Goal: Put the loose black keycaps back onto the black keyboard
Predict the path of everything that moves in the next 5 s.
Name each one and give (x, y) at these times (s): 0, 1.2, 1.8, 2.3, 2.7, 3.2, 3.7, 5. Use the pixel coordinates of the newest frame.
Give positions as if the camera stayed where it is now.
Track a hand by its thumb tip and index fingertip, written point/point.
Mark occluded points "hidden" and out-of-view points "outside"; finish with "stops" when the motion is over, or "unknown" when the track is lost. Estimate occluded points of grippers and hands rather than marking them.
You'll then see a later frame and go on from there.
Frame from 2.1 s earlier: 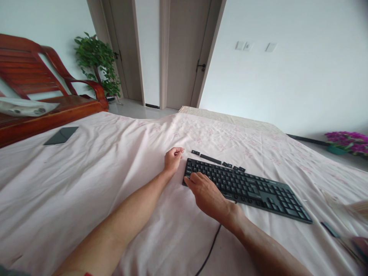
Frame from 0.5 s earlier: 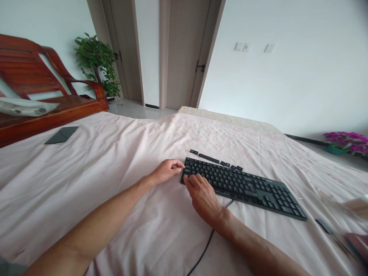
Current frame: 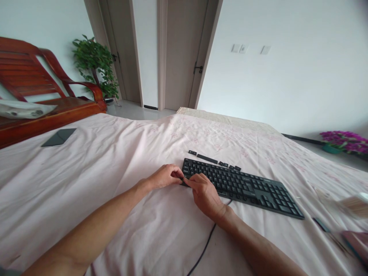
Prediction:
left hand: (181, 182)/(183, 178) (182, 179)/(182, 177) (182, 182)/(182, 178) (182, 181)/(183, 183) (180, 173)/(180, 176) (174, 164)/(174, 168) stops
right hand: (194, 185)/(182, 181) (188, 180)/(184, 178) (188, 181)/(185, 183) (189, 185)/(187, 187) (198, 176)/(191, 176) (200, 153)/(197, 152) (193, 150)/(190, 151) (194, 183)/(190, 181)

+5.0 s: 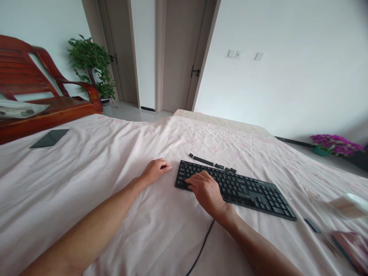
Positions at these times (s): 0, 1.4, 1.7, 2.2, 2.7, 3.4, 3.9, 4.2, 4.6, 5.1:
small black keycap: hidden hidden (188, 181) (192, 182) (193, 184) (195, 188) (193, 192) (191, 191) (195, 185) (194, 184)
left hand: (171, 167)/(171, 170) (171, 168)/(171, 170) (181, 178)/(182, 174) (188, 186)/(188, 180) (187, 187)/(191, 181) (185, 193)/(192, 187) (189, 196)/(186, 189) (188, 195)/(185, 190) (188, 188)/(190, 183) (187, 186)/(191, 183)
right hand: (189, 185)/(185, 183) (190, 186)/(187, 188) (191, 181)/(188, 183) (192, 181)/(190, 183) (195, 183)/(191, 186) (195, 186)/(190, 190) (192, 191)/(191, 198) (191, 194)/(190, 198) (197, 184)/(194, 190) (195, 185)/(190, 187)

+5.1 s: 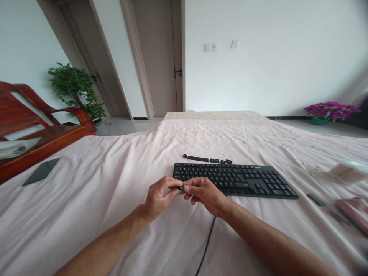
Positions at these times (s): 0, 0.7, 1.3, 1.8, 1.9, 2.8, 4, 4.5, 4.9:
left hand: (178, 189)/(181, 185) (182, 187)/(179, 180) (172, 177)/(171, 169) (171, 178)/(173, 174) (171, 178)/(174, 174) (180, 186)/(177, 173) (180, 184)/(178, 173) (174, 180)/(174, 172) (172, 180)/(173, 175)
right hand: (184, 188)/(182, 190) (187, 185)/(183, 182) (190, 185)/(187, 183) (185, 187)/(182, 187) (184, 187)/(183, 188) (185, 187)/(185, 192) (184, 186)/(183, 186) stops

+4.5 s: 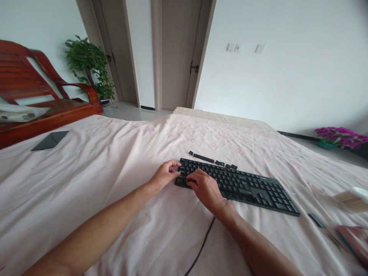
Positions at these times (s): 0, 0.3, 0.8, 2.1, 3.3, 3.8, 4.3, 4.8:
small black keycap: (191, 153) (191, 153) (191, 153) (191, 153) (191, 153) (191, 153) (190, 152) (181, 162)
left hand: (180, 174)/(180, 166) (178, 174)/(179, 169) (178, 175)/(180, 170) (182, 178)/(182, 172) (183, 181)/(184, 173) (184, 182)/(185, 174) (176, 166)/(177, 163) (179, 161)/(177, 163)
right hand: (190, 182)/(187, 181) (189, 182)/(188, 182) (188, 181)/(187, 182) (189, 183)/(188, 183) (193, 173)/(193, 176) (197, 153)/(196, 153) (194, 152)/(190, 152) (183, 162)/(180, 162)

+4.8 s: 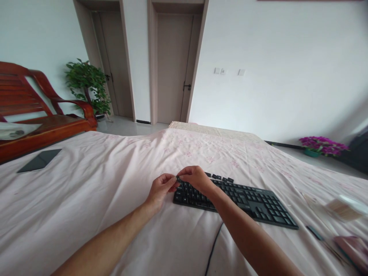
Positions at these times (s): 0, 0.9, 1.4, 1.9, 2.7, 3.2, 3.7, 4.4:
small black keycap: (178, 178) (188, 188) (192, 201) stops
left hand: (176, 178)/(175, 179) (187, 187)/(185, 187) (180, 187)/(180, 184) (179, 191)/(181, 186) (179, 194)/(182, 191) (178, 195)/(186, 195) (176, 193)/(184, 194) (175, 188)/(180, 187)
right hand: (181, 178)/(178, 178) (191, 188)/(188, 188) (194, 202)/(192, 202) (193, 201)/(194, 206) (195, 203)/(195, 208) (198, 207)/(193, 206) (200, 198)/(193, 198) (204, 172)/(204, 171)

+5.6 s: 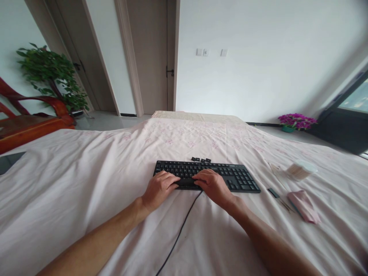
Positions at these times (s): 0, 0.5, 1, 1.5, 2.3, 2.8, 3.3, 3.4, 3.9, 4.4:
left hand: (177, 185)/(181, 180) (174, 184)/(176, 181) (174, 186)/(177, 182) (174, 185)/(178, 182) (171, 186)/(174, 182) (170, 186)/(176, 183) (170, 189)/(178, 183) stops
right hand: (197, 181)/(192, 179) (195, 184)/(192, 182) (196, 186)/(193, 185) (197, 185)/(194, 187) (197, 185)/(194, 185) (195, 184)/(193, 187) (195, 185)/(193, 186) (195, 184)/(193, 186) (198, 185)/(194, 189) (202, 188)/(193, 190)

